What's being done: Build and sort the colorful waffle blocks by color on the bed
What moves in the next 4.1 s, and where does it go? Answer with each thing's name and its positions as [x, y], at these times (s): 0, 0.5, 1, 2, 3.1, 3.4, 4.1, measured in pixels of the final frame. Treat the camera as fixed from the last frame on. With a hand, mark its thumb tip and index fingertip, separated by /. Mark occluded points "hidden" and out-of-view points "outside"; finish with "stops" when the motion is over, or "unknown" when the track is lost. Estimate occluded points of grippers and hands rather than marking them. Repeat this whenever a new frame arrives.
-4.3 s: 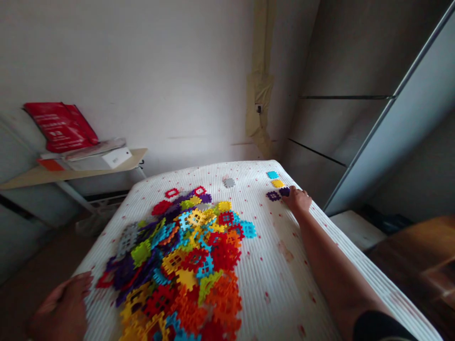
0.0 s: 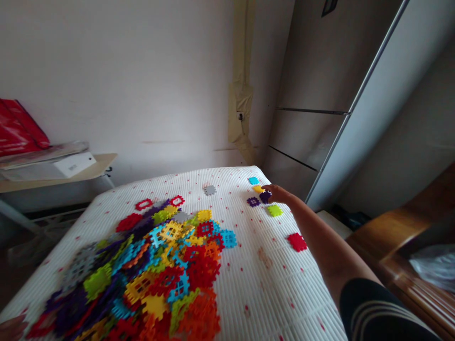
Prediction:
right hand: [269, 201]/[260, 189] [263, 196]/[263, 191] [252, 211]/[243, 197] [237, 219]/[233, 217] stops

